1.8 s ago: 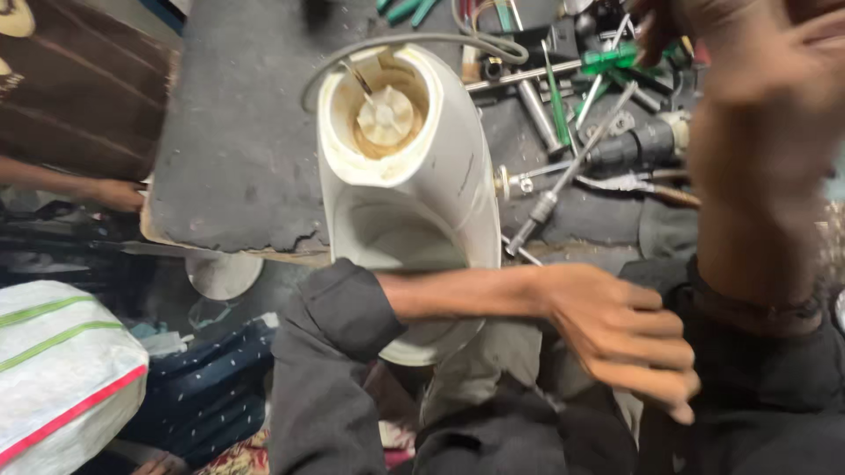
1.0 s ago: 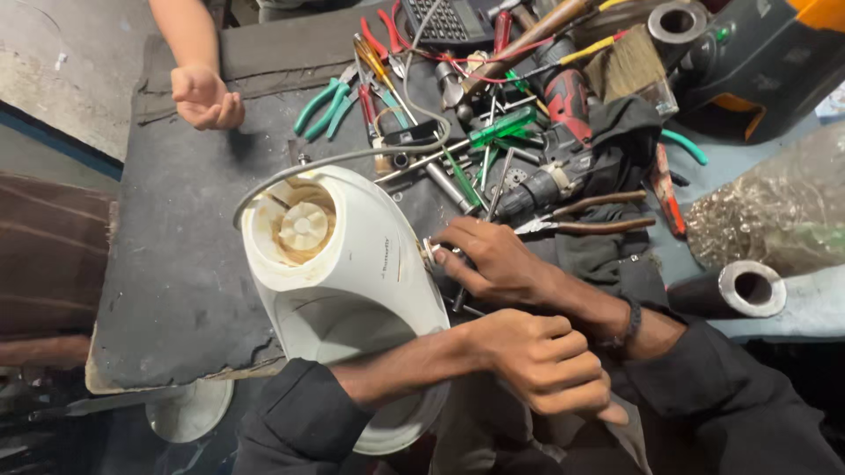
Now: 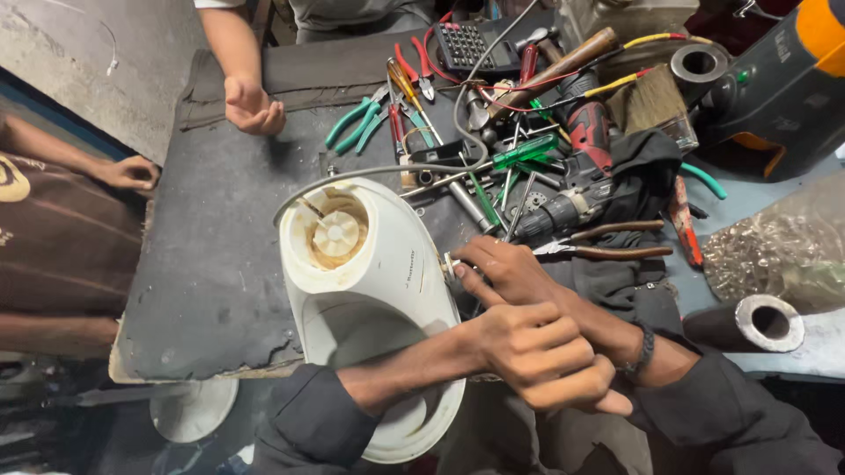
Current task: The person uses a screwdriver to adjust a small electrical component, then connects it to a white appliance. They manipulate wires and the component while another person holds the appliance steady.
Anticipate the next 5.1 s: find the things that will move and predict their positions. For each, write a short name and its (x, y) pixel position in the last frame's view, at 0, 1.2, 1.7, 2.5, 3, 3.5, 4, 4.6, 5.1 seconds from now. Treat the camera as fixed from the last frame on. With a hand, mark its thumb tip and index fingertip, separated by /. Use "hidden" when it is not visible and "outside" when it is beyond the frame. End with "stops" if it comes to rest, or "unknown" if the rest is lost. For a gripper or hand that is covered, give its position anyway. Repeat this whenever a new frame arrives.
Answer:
left hand: (629, 406)/(590, 357) (633, 406)/(590, 359) (426, 244)/(404, 214) (353, 225)/(358, 217) (418, 272)/(406, 248) (342, 135)/(362, 146) (346, 156)/(368, 153) stops
right hand: (460, 272)/(455, 256) (459, 258)/(460, 249) (465, 265)/(458, 243) (468, 272)/(460, 248) (468, 274)/(466, 253) (479, 279)/(469, 256) stops

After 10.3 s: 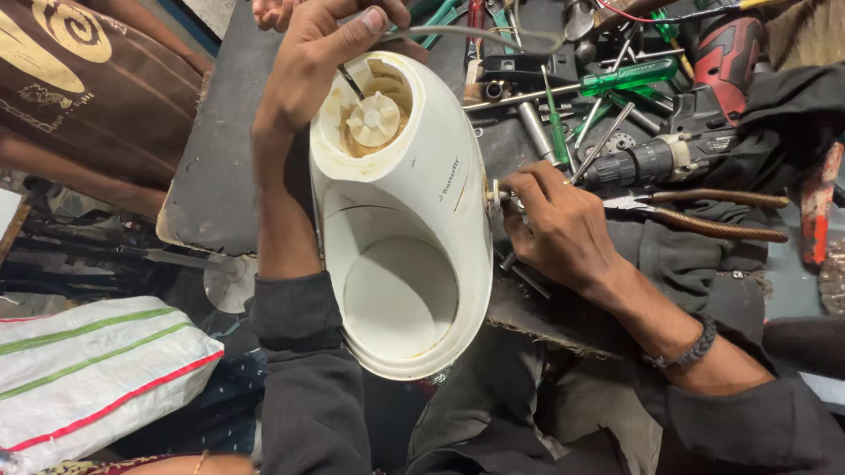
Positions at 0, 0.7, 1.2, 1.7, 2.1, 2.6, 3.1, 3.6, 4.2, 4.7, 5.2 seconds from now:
white mixer grinder base: (400, 211) (400, 211) (400, 211) (400, 211) (400, 211) (400, 211) (400, 211) (400, 211) (400, 211) (394, 207) (319, 151)
left hand: (372, 17)/(398, 19) (373, 17)/(398, 30) (379, 6)/(404, 12) (374, 87)/(367, 63) (375, 110)/(396, 89) (368, 103)/(378, 86) (364, 98)/(370, 80) (361, 109)/(358, 89) (391, 213)/(305, 61) (376, 203)/(353, 133) (294, 150)/(246, 85)
right hand: (515, 215)/(508, 183) (516, 217)/(508, 180) (515, 209)/(512, 179) (521, 206)/(512, 176) (522, 200)/(511, 172) (521, 206)/(512, 177) (512, 207)/(508, 181) (515, 206)/(509, 180) (561, 148)/(558, 131) (519, 129)/(520, 112) (515, 108)/(511, 87)

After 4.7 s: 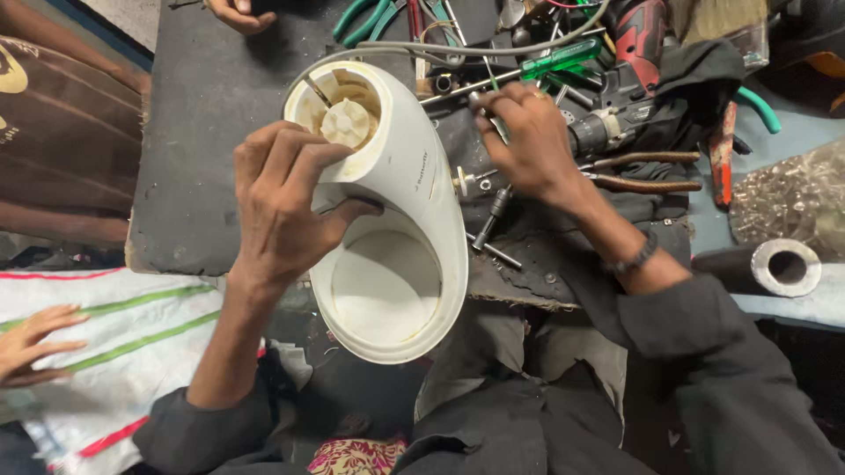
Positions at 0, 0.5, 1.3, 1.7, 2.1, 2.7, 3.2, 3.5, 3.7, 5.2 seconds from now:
white mixer grinder base: (383, 208) (307, 172) (242, 134) stops
small green tester screwdriver: (499, 121) (499, 121) (499, 121) (499, 121) (508, 108) (540, 97) (557, 91) (554, 89) (558, 86) (552, 72)
opened electrical plug with grey cord: hidden hidden hidden (423, 63) (434, 67) (393, 50) (388, 48) (378, 60) (373, 64) (451, 47)
left hand: (368, 207)/(343, 153) (284, 169)/(236, 119) (393, 124)/(403, 108) (453, 89)/(452, 58) (436, 73)/(440, 48) (392, 48)/(382, 21) (391, 52)/(377, 19) (386, 64)/(370, 37) (380, 69)/(363, 38) outside/(457, 10)
right hand: (479, 123)/(478, 108) (472, 103)/(467, 84) (501, 88)/(494, 81) (564, 69)/(569, 61) (492, 120)/(507, 109) (509, 88)/(520, 81) (521, 74)/(527, 71) (515, 74)/(523, 69) (524, 72)/(528, 64) (526, 80)/(519, 68)

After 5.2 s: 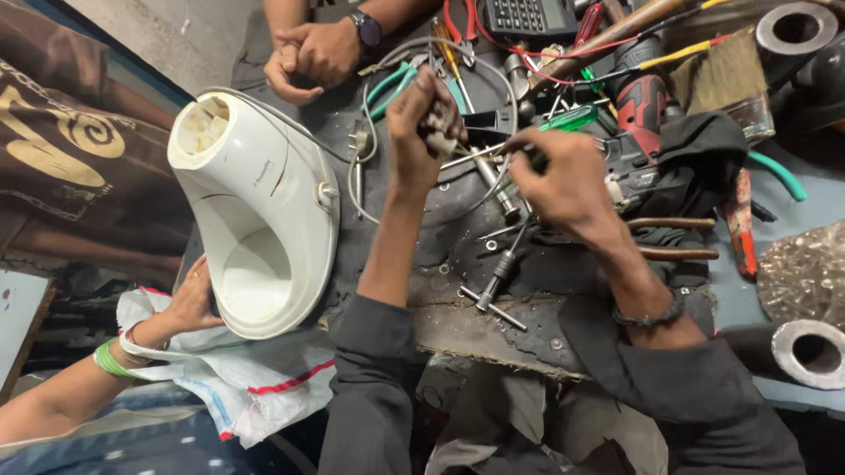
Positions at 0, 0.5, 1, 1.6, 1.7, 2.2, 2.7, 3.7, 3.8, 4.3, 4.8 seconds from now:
small green tester screwdriver: (531, 153) (506, 149) (503, 149) (502, 149) (503, 147) (501, 154) (506, 154) (513, 150) stops
opened electrical plug with grey cord: (440, 129) (456, 154) (456, 151) (456, 155) (456, 156) stops
left hand: (420, 74)/(445, 98) (453, 108)/(466, 134) (457, 110)/(467, 133) (456, 113)/(466, 139) (456, 114)/(466, 138) (455, 119)/(465, 144) stops
right hand: (517, 155)/(510, 144) (508, 140)/(515, 136) (514, 141)/(518, 143) (503, 149)/(510, 143) (496, 154)/(507, 141) (498, 148)/(505, 133) (500, 158)/(501, 127) (492, 154)/(523, 105) (495, 156)/(522, 112) (490, 154)/(512, 107) (496, 150)/(517, 130)

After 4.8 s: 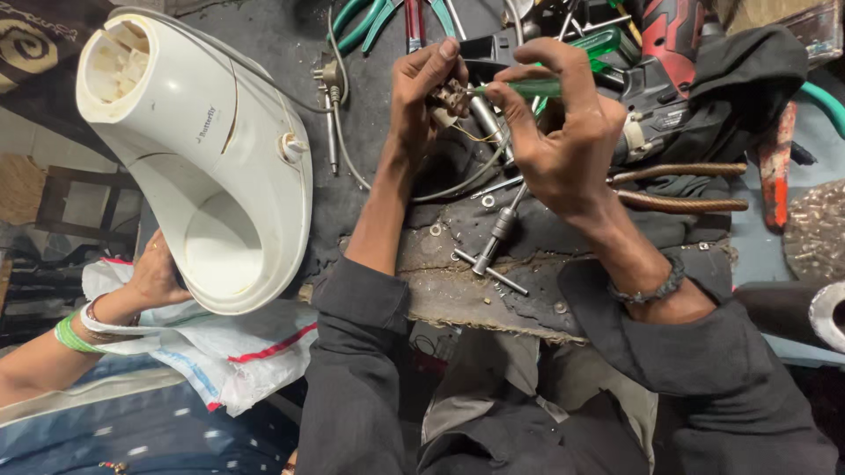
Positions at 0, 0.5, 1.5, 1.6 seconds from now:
small green tester screwdriver: (527, 88) (522, 99) (520, 109) (521, 107)
right hand: (501, 82)/(531, 54) (496, 87)/(526, 74) (490, 97)/(516, 85) (489, 95)/(519, 90)

